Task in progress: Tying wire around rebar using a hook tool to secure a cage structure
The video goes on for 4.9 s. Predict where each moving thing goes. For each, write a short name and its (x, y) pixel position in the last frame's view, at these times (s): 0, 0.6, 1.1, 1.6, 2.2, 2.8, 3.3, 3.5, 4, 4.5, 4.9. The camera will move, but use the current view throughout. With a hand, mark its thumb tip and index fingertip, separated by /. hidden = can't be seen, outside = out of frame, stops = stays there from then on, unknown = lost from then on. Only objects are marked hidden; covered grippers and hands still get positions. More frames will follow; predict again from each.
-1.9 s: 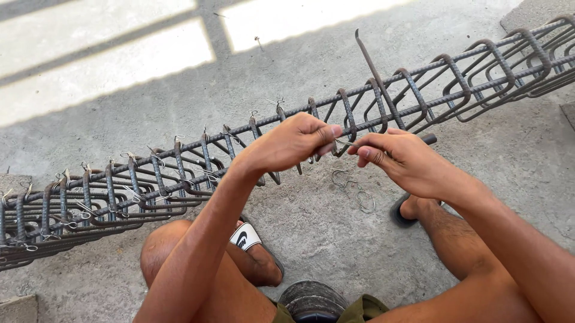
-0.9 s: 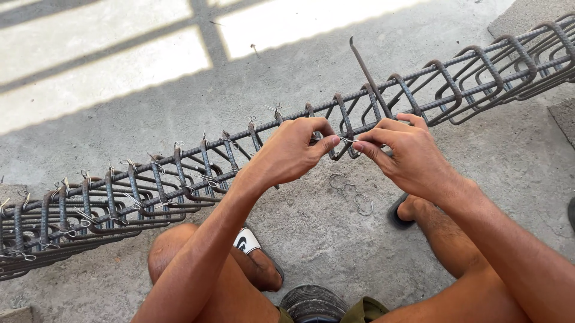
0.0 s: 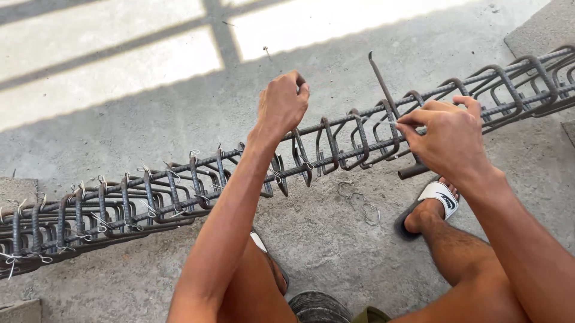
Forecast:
steel hook tool with T-handle: (395, 112) (395, 112) (395, 112) (395, 112) (395, 112) (395, 112) (395, 112) (395, 112) (395, 112) (407, 114) (410, 123)
short looped tie wire: (394, 123) (350, 132) (346, 127) (341, 124) (341, 125) (341, 121) (341, 118) (344, 121) (345, 113) (345, 105) (346, 98)
left hand: (306, 88)/(304, 91) (325, 126)/(322, 129) (332, 119)/(337, 116) (341, 165)/(327, 115) (341, 118)/(318, 100) (309, 108)/(309, 115) (332, 118)/(321, 113) (337, 129)/(318, 113) (355, 116)/(318, 110) (349, 103)/(324, 114) (348, 97)/(324, 106)
right hand: (400, 128)/(402, 126) (354, 133)/(361, 134) (350, 128)/(356, 129) (346, 124)/(352, 126) (347, 127)/(352, 126) (345, 122)/(351, 120) (354, 119)/(354, 116) (347, 123)/(347, 121) (372, 106)/(368, 105) (415, 137)/(419, 118) (414, 150)/(412, 133)

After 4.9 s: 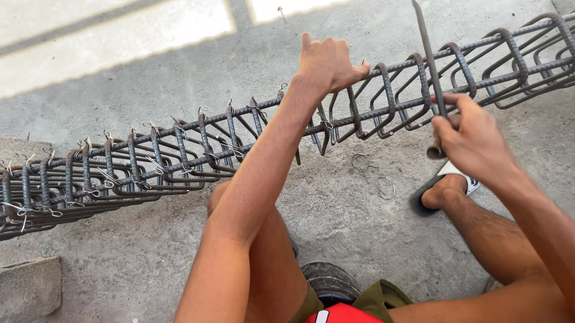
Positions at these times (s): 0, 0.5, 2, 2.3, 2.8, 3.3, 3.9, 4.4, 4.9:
steel hook tool with T-handle: (435, 81) (403, 113) (391, 71) (392, 73) (411, 89) (443, 110) (430, 111) (406, 101) (411, 100)
left hand: (366, 61)/(338, 72) (366, 61)/(336, 76) (355, 76)/(328, 73) (358, 75)/(328, 74) (361, 69)/(326, 76) (359, 66)/(327, 77) (363, 67)/(332, 74) (352, 68)/(342, 65) (342, 59)/(350, 59)
right hand: (435, 120)/(434, 102) (406, 160)/(401, 149) (409, 97)/(397, 89) (404, 102)/(392, 101) (422, 133)/(417, 113) (467, 162)/(459, 146) (445, 165)/(447, 149) (413, 156)/(423, 135) (411, 150)/(425, 136)

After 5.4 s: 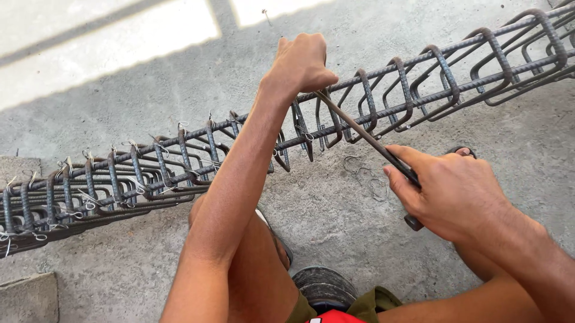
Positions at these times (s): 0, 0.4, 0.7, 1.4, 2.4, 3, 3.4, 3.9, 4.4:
steel hook tool with T-handle: (370, 140) (374, 139) (376, 139) (382, 138) (387, 121) (387, 123) (396, 115) (395, 124) (395, 135)
left hand: (323, 75)/(320, 75) (326, 76)/(321, 75) (328, 72)/(312, 76) (320, 71)/(311, 76) (335, 75)/(322, 87) (335, 71)/(323, 86) (334, 71)/(323, 86) (323, 78)/(328, 88) (325, 76)/(323, 82)
right hand: (391, 172)/(393, 153) (410, 167)/(396, 157) (414, 162)/(389, 157) (426, 163)/(398, 153) (437, 147)/(440, 145) (431, 151)/(445, 151) (441, 143)/(452, 142) (447, 158)/(451, 164) (452, 164)/(451, 165)

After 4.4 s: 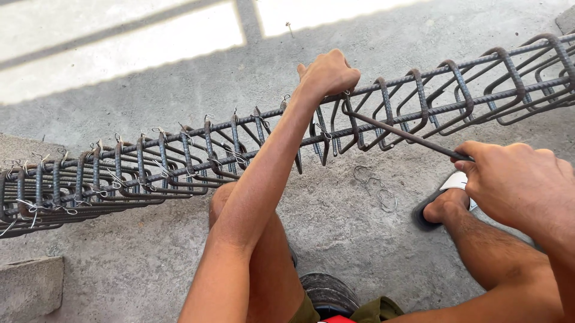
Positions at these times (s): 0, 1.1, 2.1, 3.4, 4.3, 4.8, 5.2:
steel hook tool with T-handle: (413, 138) (415, 132) (415, 130) (401, 147) (420, 153) (409, 138) (401, 138)
left hand: (346, 79)/(344, 84) (347, 84)/(345, 89) (351, 84)/(344, 96) (346, 82)/(342, 85) (334, 76)/(339, 87) (344, 91)/(343, 90) (352, 86)/(342, 88)
right hand: (469, 168)/(467, 170) (471, 161)/(470, 170) (471, 166)/(474, 165) (435, 193)/(452, 200) (454, 174)/(454, 198) (432, 179)/(448, 206) (437, 171)/(457, 176)

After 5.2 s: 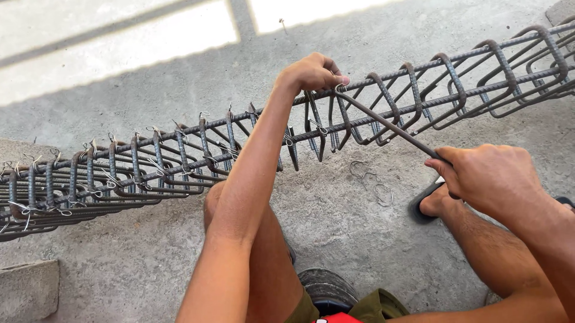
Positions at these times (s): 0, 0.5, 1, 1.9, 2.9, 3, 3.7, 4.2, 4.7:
steel hook tool with T-handle: (399, 132) (401, 131) (400, 136) (402, 141) (395, 155) (397, 153) (402, 150) (383, 147) (353, 148)
left hand: (350, 81)/(339, 84) (354, 74)/(344, 85) (351, 76)/(341, 88) (347, 72)/(339, 84) (363, 87)/(338, 83) (359, 102)/(334, 81) (345, 87)/(337, 79) (357, 84)/(334, 82) (362, 75)/(342, 80)
right hand: (435, 164)/(455, 168) (439, 164)/(461, 170) (429, 172)/(446, 178) (430, 167)/(444, 195) (431, 186)/(456, 191) (435, 191)/(458, 192) (439, 186)/(462, 195) (403, 186)/(413, 203) (359, 182)/(356, 183)

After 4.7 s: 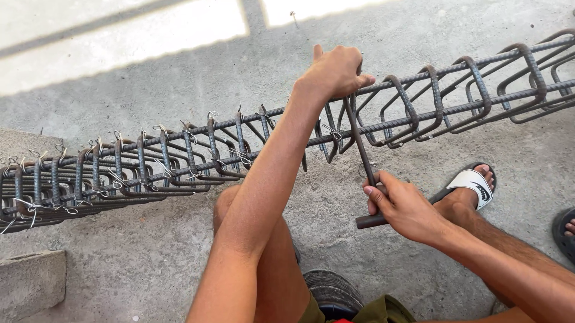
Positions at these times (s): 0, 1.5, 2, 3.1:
left hand: (375, 79)/(354, 84) (357, 83)/(358, 85) (362, 81)/(361, 83) (363, 79)/(364, 82)
right hand: (368, 191)/(365, 191) (353, 191)/(352, 186) (357, 188)/(357, 183) (371, 192)/(369, 184)

